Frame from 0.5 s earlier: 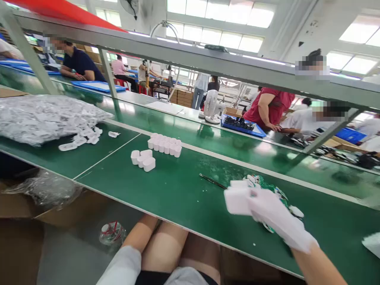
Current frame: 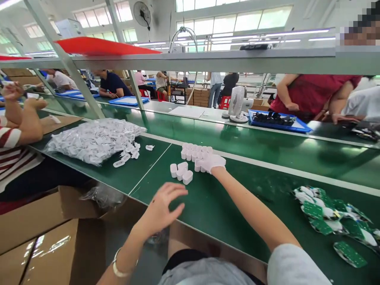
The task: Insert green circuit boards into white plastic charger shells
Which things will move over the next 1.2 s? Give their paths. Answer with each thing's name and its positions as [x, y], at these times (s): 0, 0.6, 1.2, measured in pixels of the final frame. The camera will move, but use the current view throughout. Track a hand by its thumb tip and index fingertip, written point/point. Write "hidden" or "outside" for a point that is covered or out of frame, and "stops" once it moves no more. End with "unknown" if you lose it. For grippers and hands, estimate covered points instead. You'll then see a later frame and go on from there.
white plastic charger shell: [188, 177] [198, 184] [228, 190]
left hand: [179, 203]/[187, 196] [198, 189]/[199, 186] [232, 192]/[235, 186]
right hand: [199, 160]/[204, 159] [200, 191]/[198, 189] [318, 214]/[305, 202]

